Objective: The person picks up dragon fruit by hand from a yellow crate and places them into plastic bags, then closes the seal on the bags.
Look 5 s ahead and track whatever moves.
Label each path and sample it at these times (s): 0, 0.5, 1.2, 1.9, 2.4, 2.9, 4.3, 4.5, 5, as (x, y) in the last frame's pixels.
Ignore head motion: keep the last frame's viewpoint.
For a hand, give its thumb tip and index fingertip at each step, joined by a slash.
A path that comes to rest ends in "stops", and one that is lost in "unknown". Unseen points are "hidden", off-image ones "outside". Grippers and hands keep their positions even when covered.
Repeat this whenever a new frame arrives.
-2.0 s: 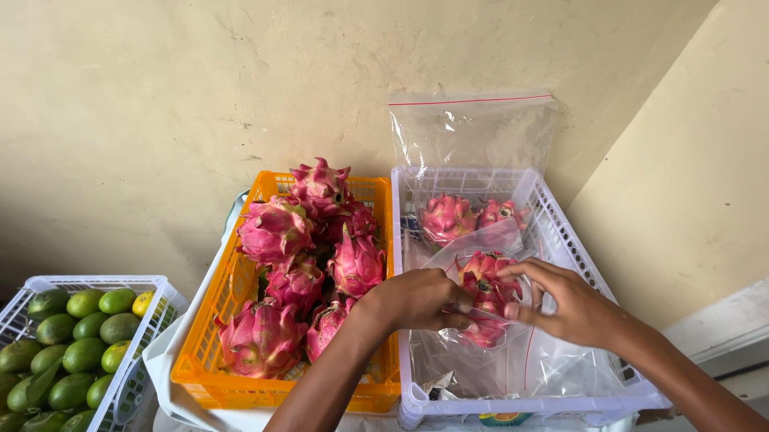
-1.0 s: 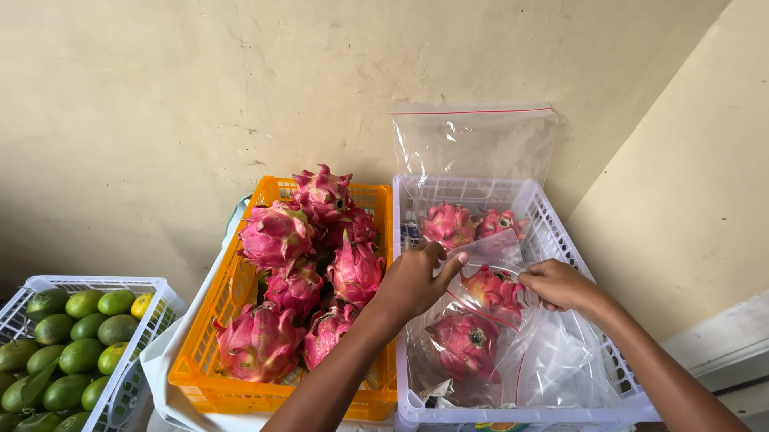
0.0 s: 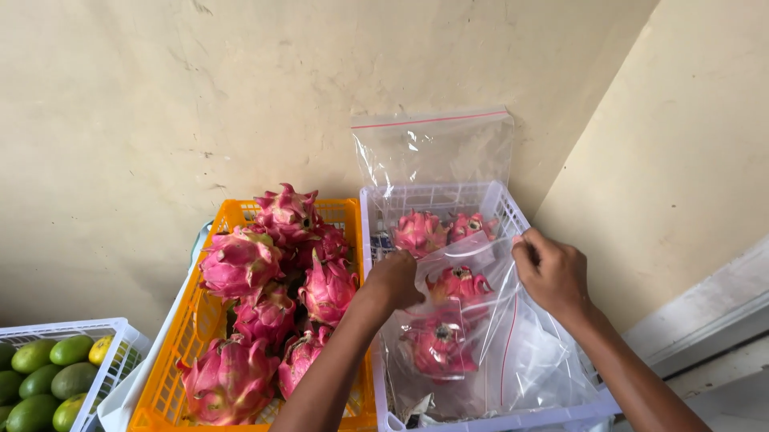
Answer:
clear zip bag with red seal: (457, 314) (458, 308) (432, 290) (422, 277) (449, 292) (450, 195) (255, 256) (240, 265) (221, 298)
pink dragon fruit: (459, 293) (458, 294) (431, 296) (400, 299) (393, 298) (363, 311) (195, 322) (177, 327) (168, 333)
pink dragon fruit: (440, 347) (441, 353) (404, 366) (409, 372) (426, 354) (454, 317) (279, 311) (264, 320) (252, 338)
left hand: (427, 301)/(405, 271) (430, 237)/(442, 254) (455, 238)/(455, 186) (350, 188)/(355, 180) (344, 169)/(346, 175) (292, 66)/(297, 80) (64, 229)/(79, 232) (46, 233)/(43, 243) (127, 271)/(136, 269)
right hand: (522, 246)/(527, 263) (514, 238)/(509, 262) (455, 158)/(460, 194) (471, 225)/(461, 188) (591, 304)/(571, 310) unknown

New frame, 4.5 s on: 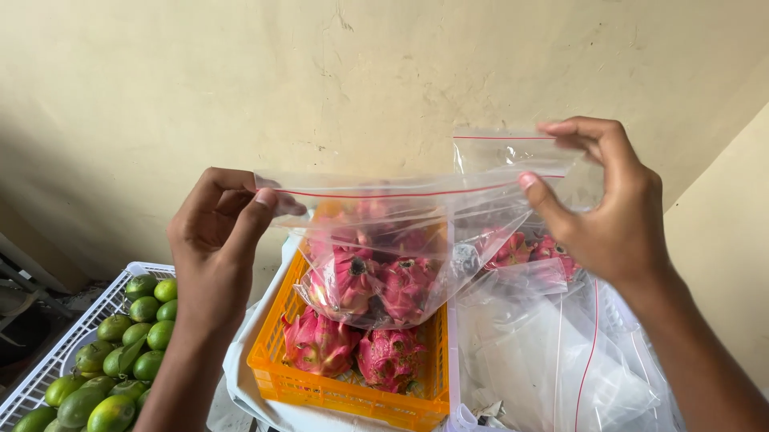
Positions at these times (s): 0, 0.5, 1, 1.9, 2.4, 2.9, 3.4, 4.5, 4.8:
clear zip bag with red seal: (394, 240) (384, 262) (378, 267) (389, 274) (383, 272) (381, 269) (393, 264) (396, 261) (401, 262)
pink dragon fruit: (344, 280) (345, 281) (345, 287) (359, 293) (357, 293) (355, 292) (359, 290) hidden hidden
pink dragon fruit: (407, 288) (404, 298) (398, 304) (401, 301) (399, 299) (400, 296) (400, 297) (397, 300) (406, 305)
left hand: (275, 194)/(271, 200) (326, 230)/(328, 229) (329, 245)/(329, 249) (345, 247)/(348, 256) (355, 256)/(359, 256) (349, 265)/(347, 264) (374, 269)/(378, 262) (357, 266)/(371, 278) (410, 285)/(405, 251)
right hand: (526, 180)/(552, 140) (337, 231)/(341, 214) (342, 242)/(343, 233) (381, 264)/(388, 253) (381, 258)/(385, 257) (400, 261)/(403, 258) (397, 268)/(405, 265) (416, 282)/(419, 280) (421, 279)/(425, 276)

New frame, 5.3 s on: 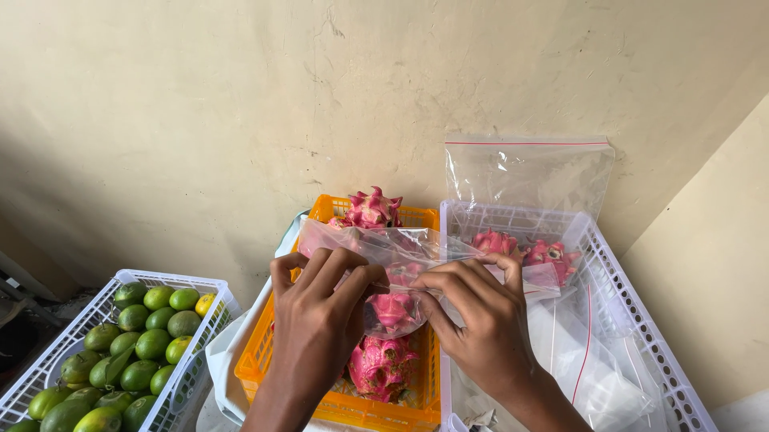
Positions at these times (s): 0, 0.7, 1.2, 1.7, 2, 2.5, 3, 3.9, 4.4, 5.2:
clear zip bag with red seal: (394, 266) (391, 269) (388, 272) (393, 272) (393, 274) (385, 276) (376, 281) (387, 286) stops
left hand: (364, 269)/(379, 279) (349, 279)/(382, 293) (359, 280)/(372, 288) (382, 298)/(395, 307) (392, 306)/(389, 296) (352, 295)/(359, 294) (345, 311)/(350, 313) (341, 330)/(339, 332) (335, 333)/(329, 344) (308, 330)/(317, 323)
right hand: (414, 286)/(418, 288) (409, 290)/(410, 289) (423, 293)/(420, 298) (420, 296)/(422, 306) (411, 298)/(418, 304) (386, 309)/(397, 290) (380, 302)/(393, 301) (479, 299)/(493, 302) (529, 301)/(537, 302) (553, 296)/(564, 297)

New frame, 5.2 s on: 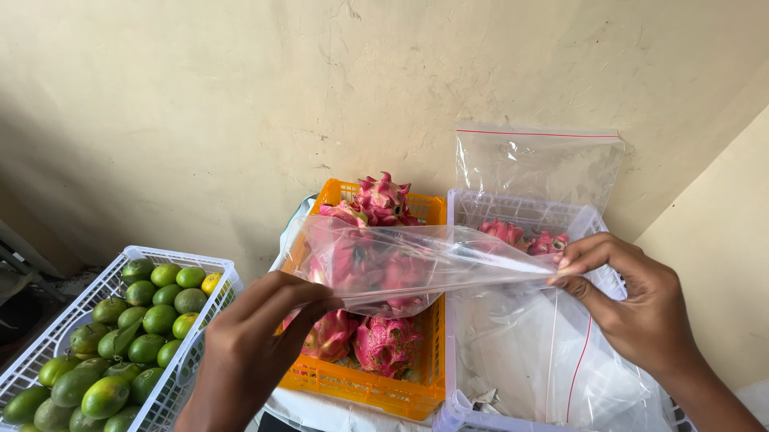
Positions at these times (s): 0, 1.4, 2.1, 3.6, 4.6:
clear zip bag with red seal: (402, 264) (388, 231) (383, 255) (555, 237) (534, 250)
pink dragon fruit: (345, 264) (339, 263) (341, 271) (512, 261) (503, 288)
pink dragon fruit: (406, 278) (405, 279) (407, 278) (575, 271) (561, 298)
left hand: (321, 301)/(330, 295) (309, 176)/(337, 203) (317, 255)/(312, 212) (469, 211)/(483, 207) (469, 266)/(458, 216)
right hand: (558, 281)/(569, 282) (498, 212)/(521, 196) (465, 259)/(471, 213) (642, 210)/(654, 208) (583, 247)/(591, 213)

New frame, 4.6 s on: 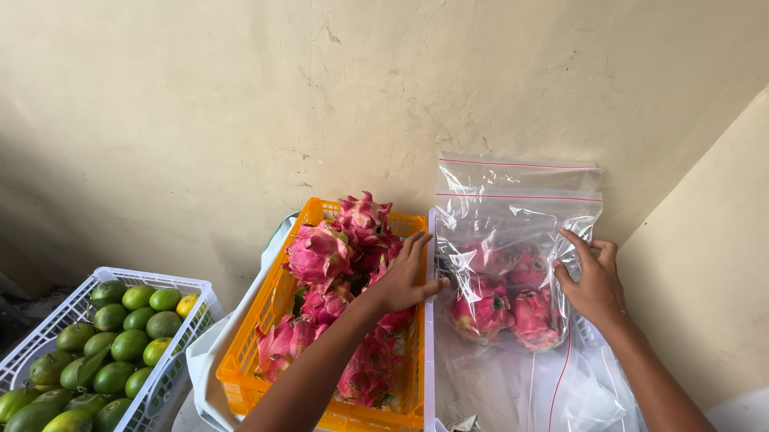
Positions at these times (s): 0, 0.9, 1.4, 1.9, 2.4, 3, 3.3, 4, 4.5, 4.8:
clear zip bag with red seal: (511, 270) (507, 260) (511, 272) (511, 276) (513, 290) (526, 282) stops
pink dragon fruit: (481, 308) (479, 308) (484, 315) (480, 316) (483, 331) stops
empty clear zip bag with red seal: (529, 386) (529, 386) (527, 377) (531, 359) (648, 256) (510, 324) (498, 323) (491, 310) (502, 310) (502, 309)
left hand: (446, 287)/(436, 236) (478, 285)/(476, 259) (472, 299)/(480, 296) (473, 280)/(467, 282) (473, 284)/(467, 272) (449, 251)/(484, 247) (490, 291)/(502, 254) (389, 211)/(429, 231) (462, 270)/(464, 277) (458, 276)/(462, 280)
right hand: (559, 266)/(565, 232) (582, 421)/(531, 381) outside/(553, 423) (604, 338)/(591, 339) outside/(749, 229) (590, 287)/(535, 244) (519, 275)/(489, 270) (493, 252)/(490, 255) (473, 267)/(488, 259) (466, 278)/(470, 277)

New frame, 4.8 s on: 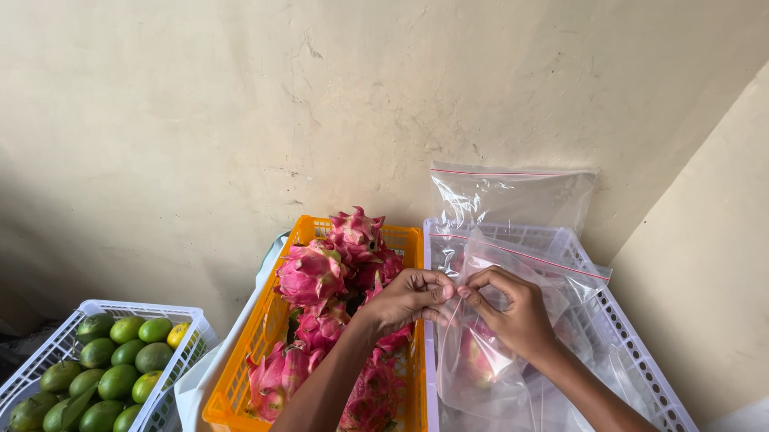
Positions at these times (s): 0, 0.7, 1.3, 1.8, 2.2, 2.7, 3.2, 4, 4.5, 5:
empty clear zip bag with red seal: (499, 330) (495, 339) (494, 341) (498, 347) (503, 351) (497, 353) stops
left hand: (452, 293)/(457, 297) (450, 294)/(452, 297) (452, 293)/(456, 294) (460, 294)/(451, 308) (471, 312)/(459, 318) (454, 288)/(449, 300) (454, 287)/(451, 302) (464, 304)/(462, 315) (465, 295)/(454, 310) (461, 288)/(452, 312)
right hand: (460, 295)/(464, 294) (453, 309)/(459, 301) (452, 305)/(457, 304) (453, 296)/(460, 308) (469, 298)/(471, 316) (472, 290)/(476, 306) (465, 285)/(468, 309) (460, 294)/(464, 321) (460, 302)/(471, 317) (465, 299)/(466, 318)

